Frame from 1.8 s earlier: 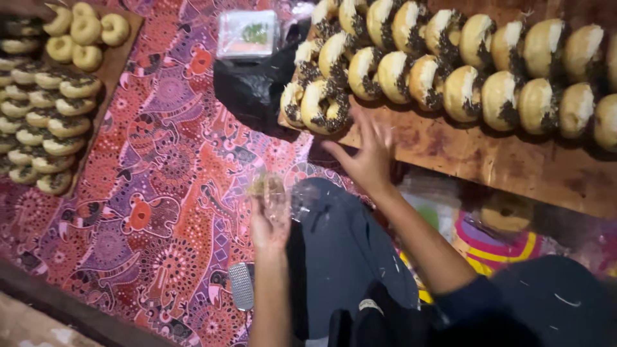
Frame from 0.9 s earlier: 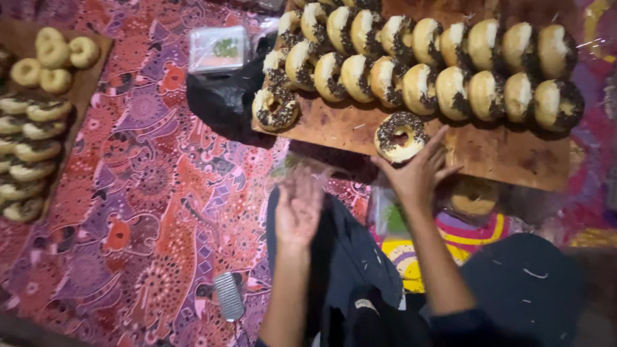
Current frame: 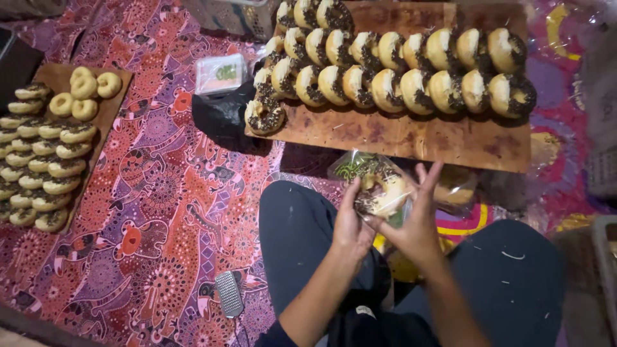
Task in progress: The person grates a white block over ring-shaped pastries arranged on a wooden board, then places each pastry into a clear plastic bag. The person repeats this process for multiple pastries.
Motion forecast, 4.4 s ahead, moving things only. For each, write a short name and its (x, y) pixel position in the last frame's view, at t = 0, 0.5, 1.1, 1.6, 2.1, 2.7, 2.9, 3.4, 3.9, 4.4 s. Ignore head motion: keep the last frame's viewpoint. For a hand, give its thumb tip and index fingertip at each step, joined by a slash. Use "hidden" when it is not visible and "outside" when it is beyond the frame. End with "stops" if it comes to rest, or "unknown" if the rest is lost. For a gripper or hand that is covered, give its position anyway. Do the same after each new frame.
ring pastry with chocolate sprinkles: (380, 192) (385, 192) (415, 279) (400, 292) (385, 300) (354, 264) (340, 253) (288, 212) (297, 218) (457, 192)
clear plastic bag with green print: (368, 181) (382, 187) (415, 279) (408, 288) (392, 295) (354, 268) (340, 257) (288, 214) (298, 219) (457, 192)
left hand: (354, 177)/(368, 173) (372, 191)/(386, 187) (399, 251)/(404, 247) (390, 263)/(396, 260) (383, 271)/(387, 270) (323, 222)/(360, 221) (310, 227)/(334, 225) (275, 236)/(277, 235) (283, 239)/(282, 230) (429, 184)/(419, 175)
right hand: (373, 218)/(443, 165) (411, 209)/(439, 181) (419, 247)/(422, 237) (422, 249)/(428, 240) (418, 259)/(424, 253) (366, 269)/(362, 248) (360, 226)/(355, 230) (316, 220)/(316, 216) (323, 217)/(326, 207) (457, 184)/(469, 181)

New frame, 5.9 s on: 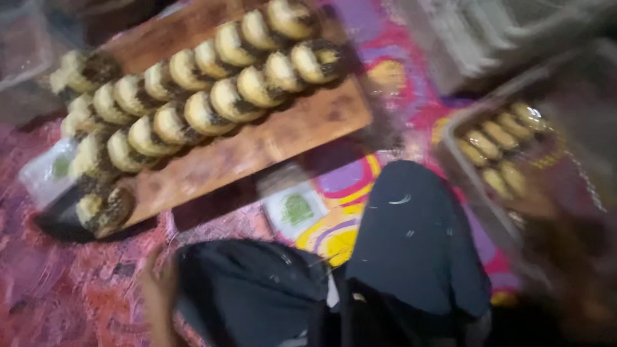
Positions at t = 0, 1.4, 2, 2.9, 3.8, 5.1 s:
ring pastry with chocolate sprinkles: (317, 62) (317, 62) (332, 107) (287, 234) (280, 218) (306, 323)
clear plastic bag with green print: (294, 209) (255, 221) (256, 236) (269, 204) (270, 203) (311, 316)
left hand: (170, 256)/(163, 245) (234, 216)/(245, 205) (232, 224)/(248, 212) (242, 215)/(261, 198) (277, 208)/(290, 195) (308, 302)/(315, 291)
right hand: (503, 193)/(516, 161) (331, 86)/(360, 45) (358, 131)/(382, 77) (312, 245)/(355, 177) (305, 231)/(318, 182) (340, 288)/(310, 273)

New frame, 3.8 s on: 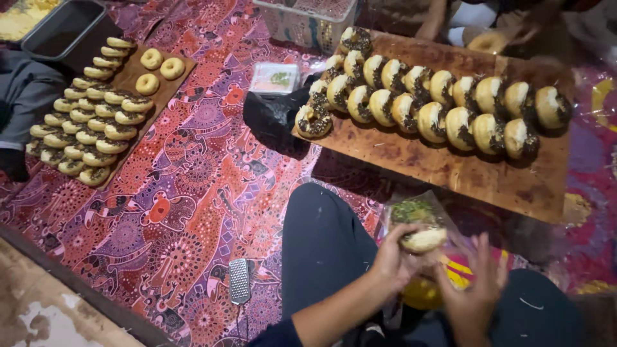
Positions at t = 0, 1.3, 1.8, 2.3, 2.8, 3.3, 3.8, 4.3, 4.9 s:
ring pastry with chocolate sprinkles: (422, 236) (391, 325) (354, 246) (311, 217) (350, 238) (472, 240) stops
clear plastic bag with green print: (416, 220) (392, 325) (355, 253) (311, 219) (350, 238) (472, 240) stops
ring pastry with chocolate sprinkles: (521, 139) (521, 139) (521, 139) (521, 139) (521, 139) (521, 139) (521, 139) (521, 139) (523, 198)
clear plastic bag with green print: hidden (409, 232) (409, 232) (409, 232) (409, 232) (409, 232) (406, 234) (361, 207) (371, 217)
left hand: (412, 228)/(427, 229) (406, 312)/(415, 310) (333, 224)/(337, 219) (295, 241)/(293, 241) (329, 253)/(329, 245) (390, 250)/(393, 215) (387, 229)/(380, 193) (344, 202)/(356, 201) (348, 212)/(360, 210)
right hand: (431, 263)/(492, 237) (410, 332)/(393, 297) (384, 213)/(367, 219) (339, 228)/(340, 223) (357, 244)/(363, 226) (422, 225)/(431, 216) (395, 230)/(401, 233) (502, 171)/(547, 168) (506, 236)/(579, 217)

